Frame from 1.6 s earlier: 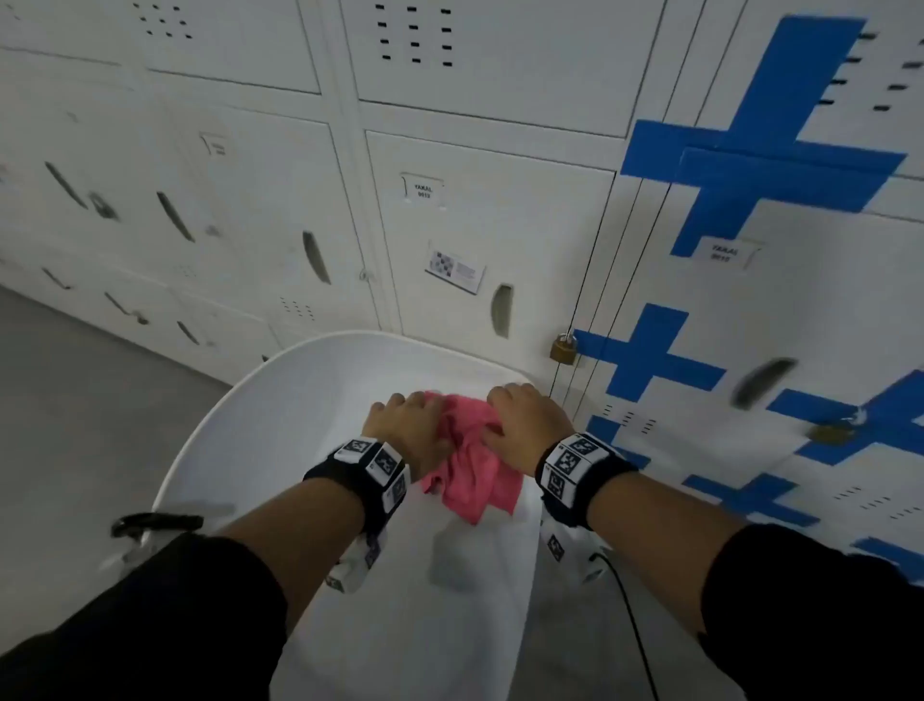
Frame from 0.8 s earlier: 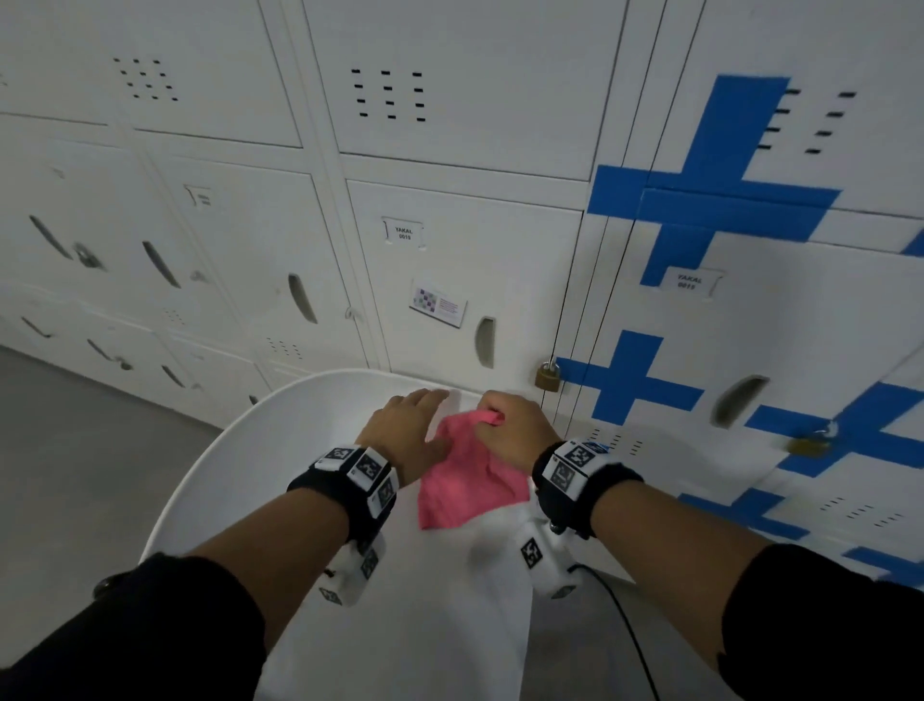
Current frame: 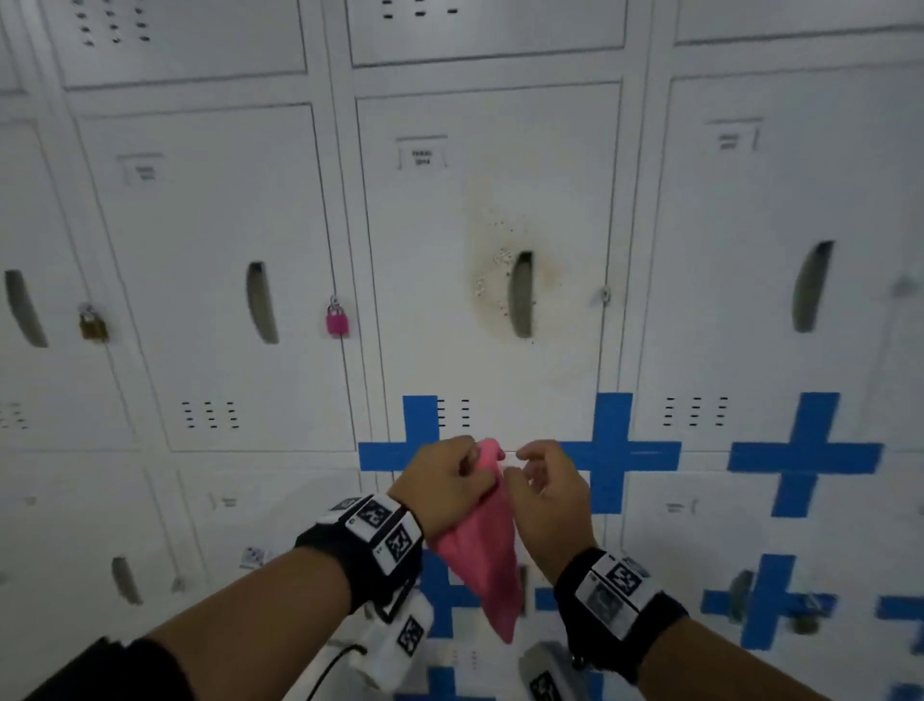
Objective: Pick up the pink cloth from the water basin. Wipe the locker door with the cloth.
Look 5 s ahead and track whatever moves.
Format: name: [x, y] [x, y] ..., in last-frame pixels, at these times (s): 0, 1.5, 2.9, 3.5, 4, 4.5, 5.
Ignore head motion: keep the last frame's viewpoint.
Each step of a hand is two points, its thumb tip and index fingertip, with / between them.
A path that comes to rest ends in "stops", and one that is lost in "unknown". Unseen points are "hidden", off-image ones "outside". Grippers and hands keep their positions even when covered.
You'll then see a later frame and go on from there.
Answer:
pink cloth: [487, 538] [612, 177] [572, 224] [559, 208] [531, 266] [517, 213] [529, 245]
left hand: [496, 464]/[469, 478] [461, 266]/[415, 204] [463, 346]/[397, 214] [464, 347]/[398, 212] [467, 343]/[399, 213] [468, 342]/[400, 212] [470, 332]/[401, 213]
right hand: [508, 469]/[513, 460] [585, 196]/[615, 134] [538, 229]/[546, 179] [524, 215]/[533, 168] [520, 293]/[493, 274] [495, 234]/[485, 192] [517, 265]/[497, 250]

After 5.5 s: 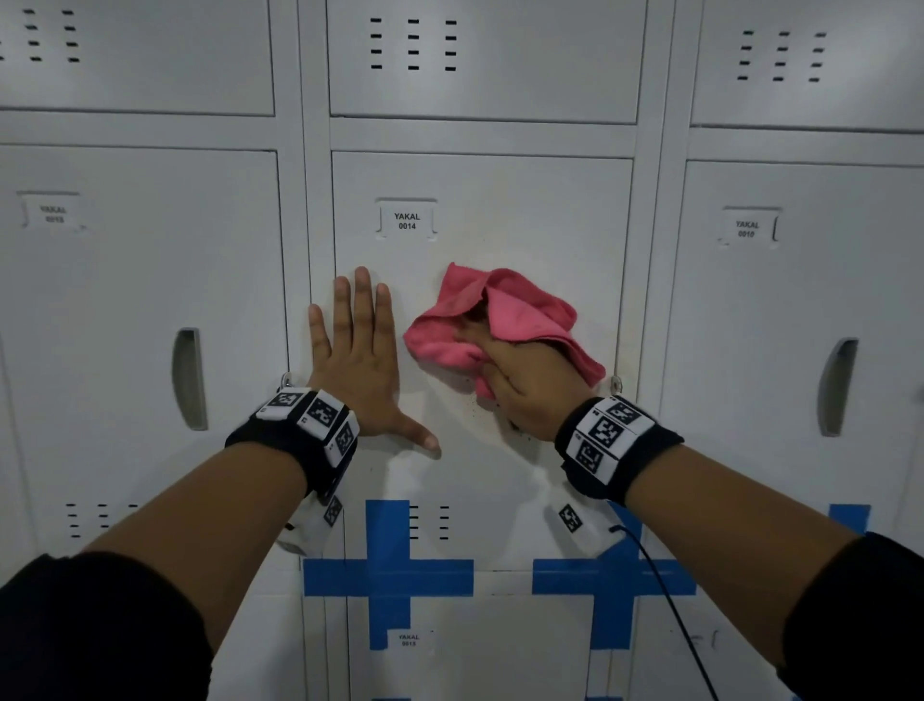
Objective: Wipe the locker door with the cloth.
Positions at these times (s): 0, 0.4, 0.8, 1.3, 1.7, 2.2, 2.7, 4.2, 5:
pink cloth: [498, 324] [520, 382] [520, 336] [508, 400] [541, 377] [493, 369] [522, 415] [521, 339] [539, 360]
right hand: [481, 359]/[455, 327] [523, 418]/[488, 403] [502, 364]/[479, 330] [509, 436]/[472, 422] [538, 402]/[504, 379] [484, 401]/[451, 376] [524, 449]/[486, 426] [504, 378]/[501, 312] [528, 374]/[518, 325]

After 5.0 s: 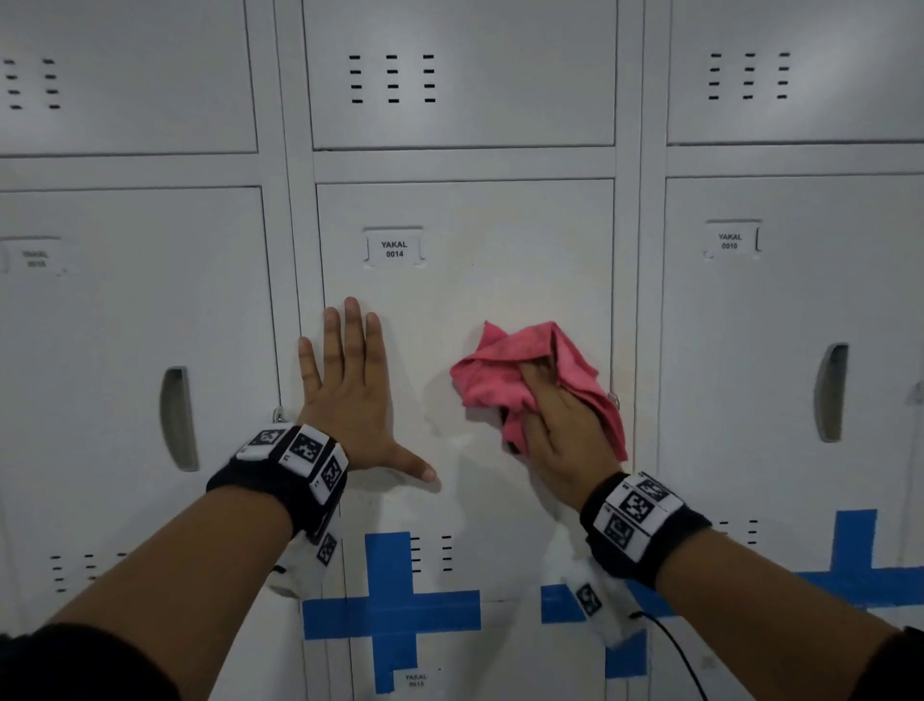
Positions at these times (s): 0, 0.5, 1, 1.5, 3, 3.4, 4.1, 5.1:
pink cloth: [534, 382] [481, 406] [506, 412] [514, 412] [527, 401] [533, 448] [495, 454] [527, 348]
left hand: [452, 475]/[366, 311] [451, 478]/[367, 313] [450, 481]/[366, 312] [451, 481]/[369, 312] [455, 478]/[372, 313] [454, 481]/[370, 314] [449, 475]/[373, 315] [450, 420]/[374, 313]
right hand: [525, 397]/[512, 347] [472, 436]/[436, 429] [508, 439]/[504, 371] [498, 425]/[518, 360] [509, 436]/[503, 378] [527, 475]/[515, 417] [479, 485]/[459, 436] [508, 377]/[507, 325]

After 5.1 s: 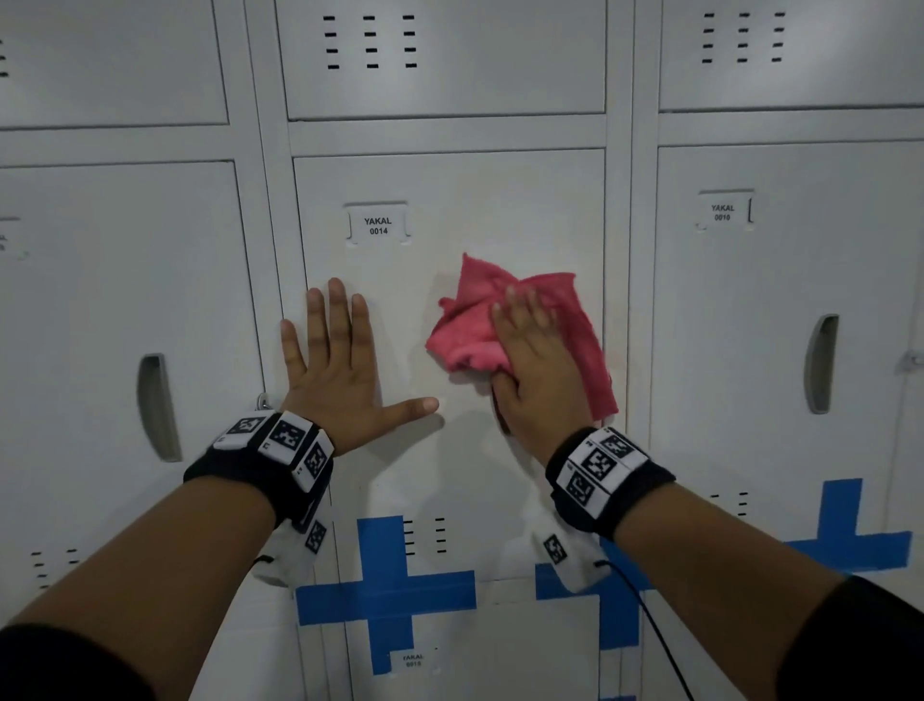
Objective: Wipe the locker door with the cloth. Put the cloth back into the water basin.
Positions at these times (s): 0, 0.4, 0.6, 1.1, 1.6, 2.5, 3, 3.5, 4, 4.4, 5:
pink cloth: [517, 327] [520, 391] [530, 458] [545, 300] [516, 436] [520, 371] [503, 396] [503, 456] [571, 450] [587, 452] [524, 494]
left hand: [439, 401]/[358, 293] [442, 398]/[355, 294] [458, 422]/[390, 324] [427, 436]/[365, 349] [421, 425]/[399, 339] [430, 436]/[426, 355] [428, 442]/[424, 357] [424, 443]/[424, 354] [535, 484]/[511, 415] [613, 504]/[579, 431] [478, 439]/[538, 439]
right hand: [499, 357]/[496, 304] [514, 425]/[514, 363] [541, 494]/[517, 428] [543, 313]/[551, 259] [517, 479]/[482, 434] [523, 404]/[509, 344] [523, 436]/[518, 407] [498, 440]/[505, 467] [574, 399]/[554, 403] [612, 352]/[575, 373] [621, 451]/[593, 391]

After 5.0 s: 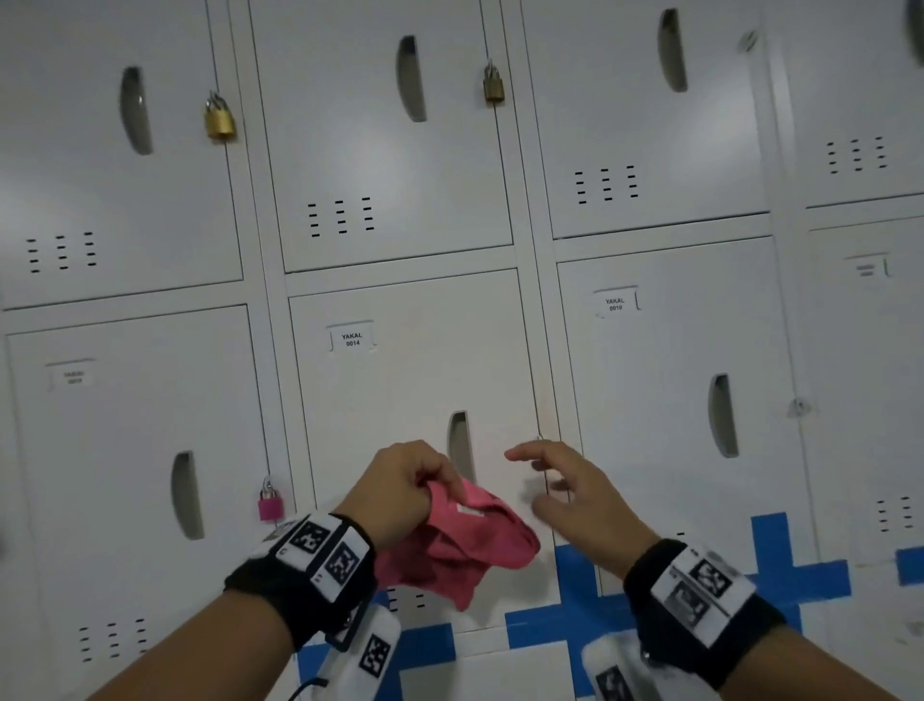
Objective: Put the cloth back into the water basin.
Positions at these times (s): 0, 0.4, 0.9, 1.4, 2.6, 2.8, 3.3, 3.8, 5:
pink cloth: [459, 542] [498, 455] [457, 450] [468, 426] [453, 455] [455, 486] [465, 444] [458, 484] [474, 474]
left hand: [426, 501]/[465, 497] [465, 454]/[464, 417] [405, 492]/[403, 421] [387, 499]/[398, 429] [394, 499]/[397, 431] [396, 501]/[395, 430] [394, 495]/[396, 430] [387, 497]/[396, 428] [385, 494]/[400, 426]
right hand: [527, 502]/[505, 457] [512, 459]/[498, 416] [424, 476]/[416, 444] [483, 426]/[481, 412] [457, 474]/[457, 451] [458, 508]/[462, 476] [474, 441]/[465, 446] [470, 514]/[461, 456] [476, 475]/[475, 460]

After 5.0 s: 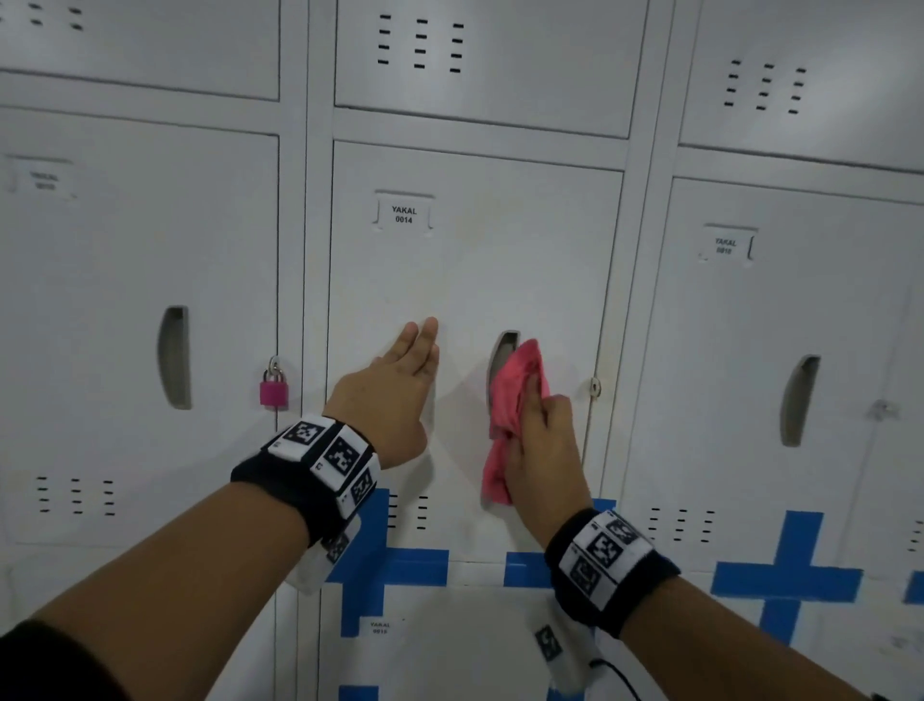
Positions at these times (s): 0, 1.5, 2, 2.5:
pink cloth: [514, 405] [491, 395] [485, 473] outside
left hand: [412, 404]/[441, 333] [410, 406]/[446, 336] [415, 492]/[420, 437] outside/[187, 676]
right hand: [518, 406]/[516, 389] [499, 438]/[479, 375] [503, 483]/[484, 455] outside

